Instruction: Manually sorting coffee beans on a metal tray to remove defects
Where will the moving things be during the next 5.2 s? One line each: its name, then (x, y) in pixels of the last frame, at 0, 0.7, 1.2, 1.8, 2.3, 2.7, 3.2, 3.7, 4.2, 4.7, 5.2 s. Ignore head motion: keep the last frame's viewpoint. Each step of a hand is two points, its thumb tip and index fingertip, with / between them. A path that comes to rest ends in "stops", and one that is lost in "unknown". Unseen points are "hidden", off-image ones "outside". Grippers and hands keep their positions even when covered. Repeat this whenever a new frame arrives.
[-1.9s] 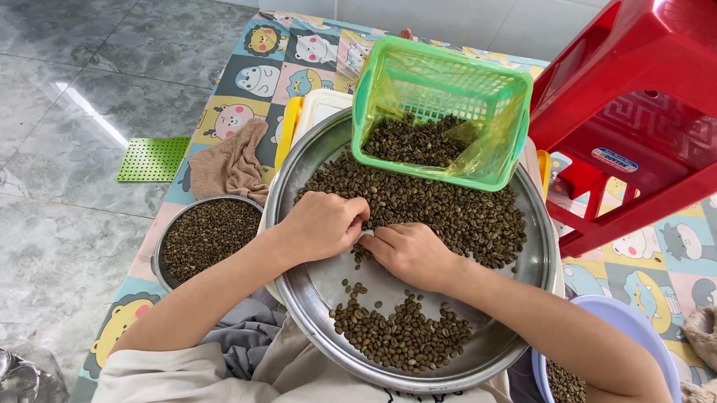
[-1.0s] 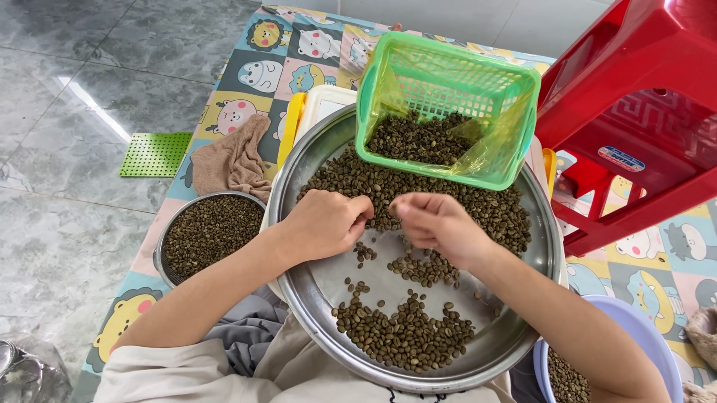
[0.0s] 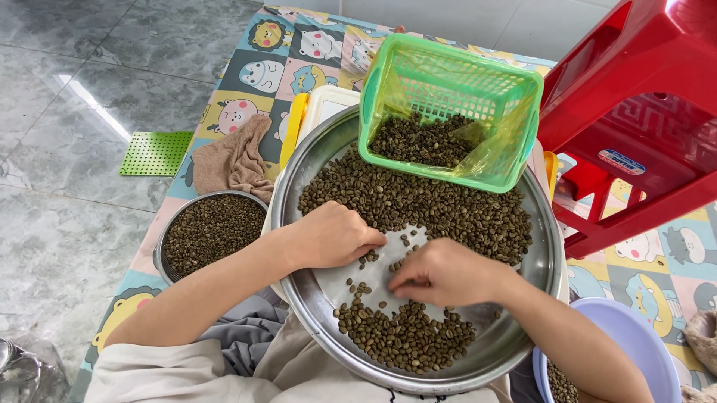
left hand: (368, 242)/(373, 243) (342, 191)/(350, 202) (355, 222)/(349, 235) (356, 220)/(354, 233) (356, 221)/(355, 230) (355, 220)/(354, 230) (355, 219)/(355, 229) (348, 246)/(351, 245) (343, 254)/(349, 251) (342, 254)/(342, 253) (344, 254)/(338, 256)
right hand: (399, 287)/(393, 291) (394, 306)/(395, 305) (389, 313)/(391, 303) (380, 304)/(384, 300) (378, 280)/(382, 275) (374, 254)/(374, 252) (370, 251)/(368, 248) (380, 259)/(374, 255) (375, 266)/(366, 254) (373, 260)/(363, 253) (373, 260)/(366, 249)

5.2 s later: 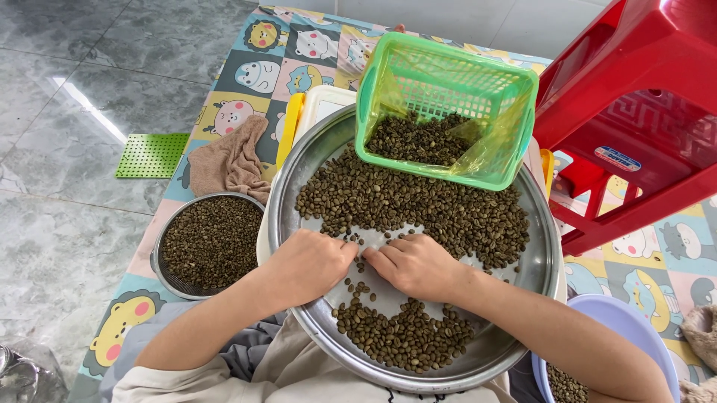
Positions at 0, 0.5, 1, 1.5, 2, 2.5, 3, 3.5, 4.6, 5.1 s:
left hand: (344, 253)/(338, 256) (322, 218)/(330, 221) (334, 241)/(356, 241) (343, 250)/(347, 247) (338, 246)/(338, 244) (334, 249)/(336, 244) (339, 271)/(346, 273) (341, 247)/(343, 250) (353, 227)/(357, 233) (324, 219)/(335, 226)
right hand: (374, 260)/(366, 249) (395, 221)/(387, 229) (410, 226)/(391, 231) (386, 251)/(368, 245) (368, 245)/(361, 233) (366, 249)/(358, 236) (374, 237)/(366, 236) (383, 241)/(365, 247) (367, 250)/(364, 237) (373, 246)/(363, 242)

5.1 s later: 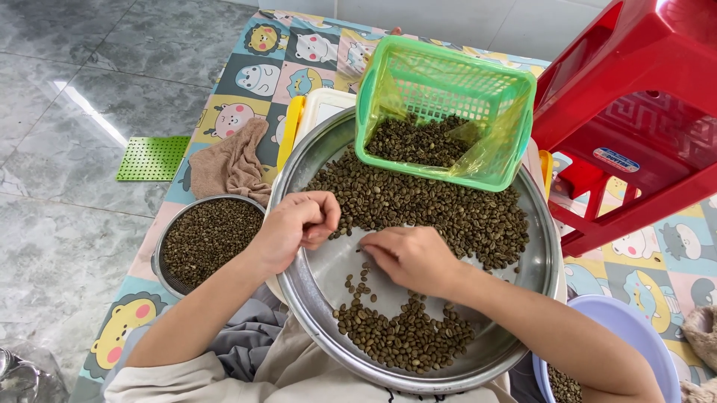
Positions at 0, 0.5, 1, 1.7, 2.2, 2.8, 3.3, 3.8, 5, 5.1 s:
left hand: (325, 219)/(335, 225) (358, 252)/(366, 251) (351, 241)/(360, 241) (351, 245)/(358, 245) (348, 243)/(353, 242) (344, 247)/(354, 247) (344, 251)/(346, 260) (350, 251)/(351, 256) (362, 235)/(361, 240) (366, 237)/(364, 239)
right hand: (373, 245)/(364, 241) (374, 250)/(371, 247) (365, 254)/(360, 247) (371, 252)/(368, 249) (375, 246)/(370, 240) (392, 204)/(396, 225) (392, 225)/(381, 218) (391, 237)/(385, 230) (419, 211)/(407, 212) (415, 216)/(402, 218)

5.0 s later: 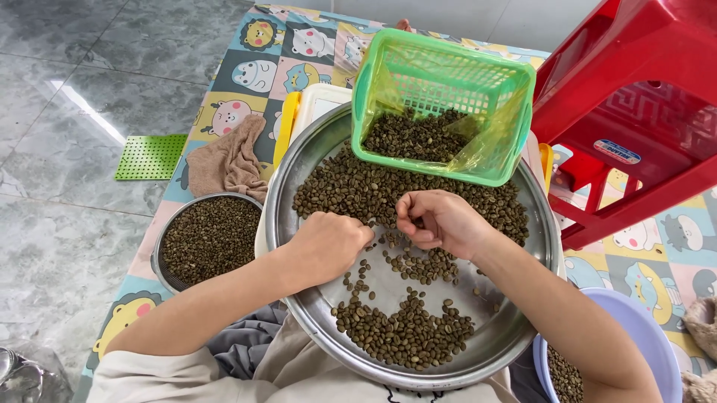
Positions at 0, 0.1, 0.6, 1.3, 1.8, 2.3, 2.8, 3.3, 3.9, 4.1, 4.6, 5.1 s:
small handful of coffee beans: (419, 223) (420, 223) (408, 238) hidden hidden hidden hidden hidden hidden hidden hidden (412, 229)
left hand: (360, 236)/(359, 240) (364, 237)/(362, 240) (376, 240)/(368, 242) (357, 218)/(362, 241) (376, 236)/(380, 243) (382, 228)/(377, 228) (356, 217)/(351, 234) (356, 226)/(357, 228) (368, 221)/(360, 225) (370, 210)/(364, 213) (339, 185)/(343, 194) (339, 193)/(343, 202)
right hand: (416, 211)/(404, 213) (412, 216)/(400, 218) (397, 234)/(391, 229) (407, 224)/(402, 233) (409, 220)/(398, 231) (411, 247)/(408, 245) (391, 248)/(388, 243) (401, 219)/(386, 224) (389, 230)/(382, 225) (383, 234)/(377, 230) (382, 231)/(377, 230) (408, 211)/(405, 215)

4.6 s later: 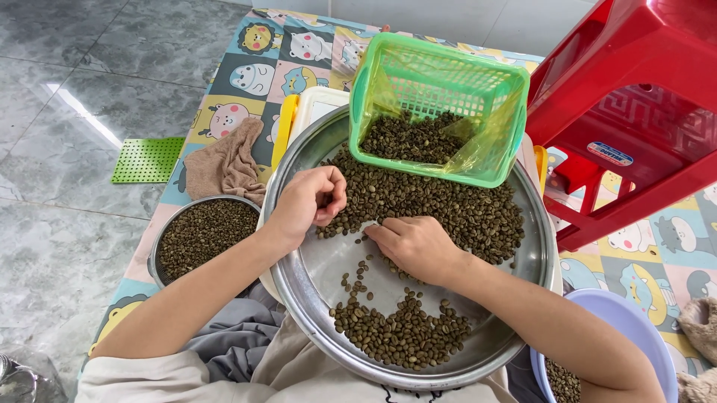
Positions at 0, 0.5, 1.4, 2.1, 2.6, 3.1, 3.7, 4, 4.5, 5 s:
left hand: (333, 186)/(337, 195) (333, 194)/(337, 203) (356, 233)/(354, 236) (355, 228)/(356, 228) (356, 218)/(356, 224) (336, 208)/(349, 226) (347, 213)/(354, 213) (348, 211)/(353, 211) (345, 220)/(347, 223) (347, 219)/(343, 222)
right hand: (377, 232)/(372, 230) (402, 211)/(399, 216) (375, 241)/(369, 235) (370, 242)/(375, 238) (370, 239)/(368, 234) (396, 212)/(382, 216) (367, 232)/(361, 223) (362, 229)/(366, 224) (398, 201)/(388, 206) (397, 214)/(384, 220)

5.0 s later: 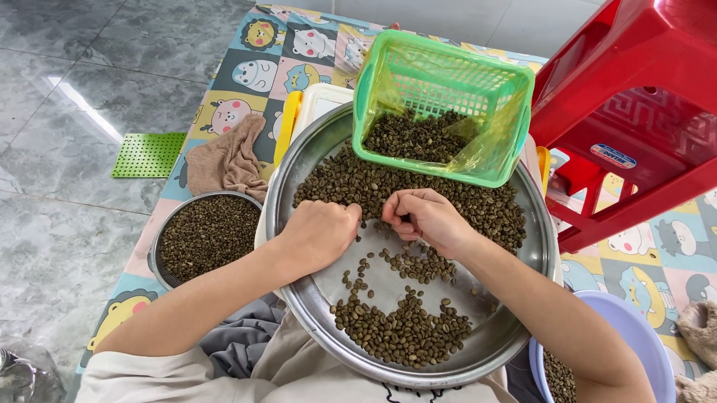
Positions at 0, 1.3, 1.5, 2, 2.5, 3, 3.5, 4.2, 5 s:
left hand: (350, 217)/(345, 221) (344, 221)/(349, 222) (348, 221)/(350, 219) (351, 219)/(355, 216) (352, 220)/(354, 217) (346, 225)/(352, 227) (346, 222)/(355, 225) (338, 239)/(340, 238) (320, 196)/(326, 199)
right hand: (400, 213)/(387, 219) (381, 231)/(373, 225) (379, 228)/(372, 223) (368, 228)/(365, 220) (369, 228)/(368, 221) (397, 203)/(388, 204) (394, 215)/(375, 221) (373, 238)/(369, 233) (396, 206)/(391, 207)

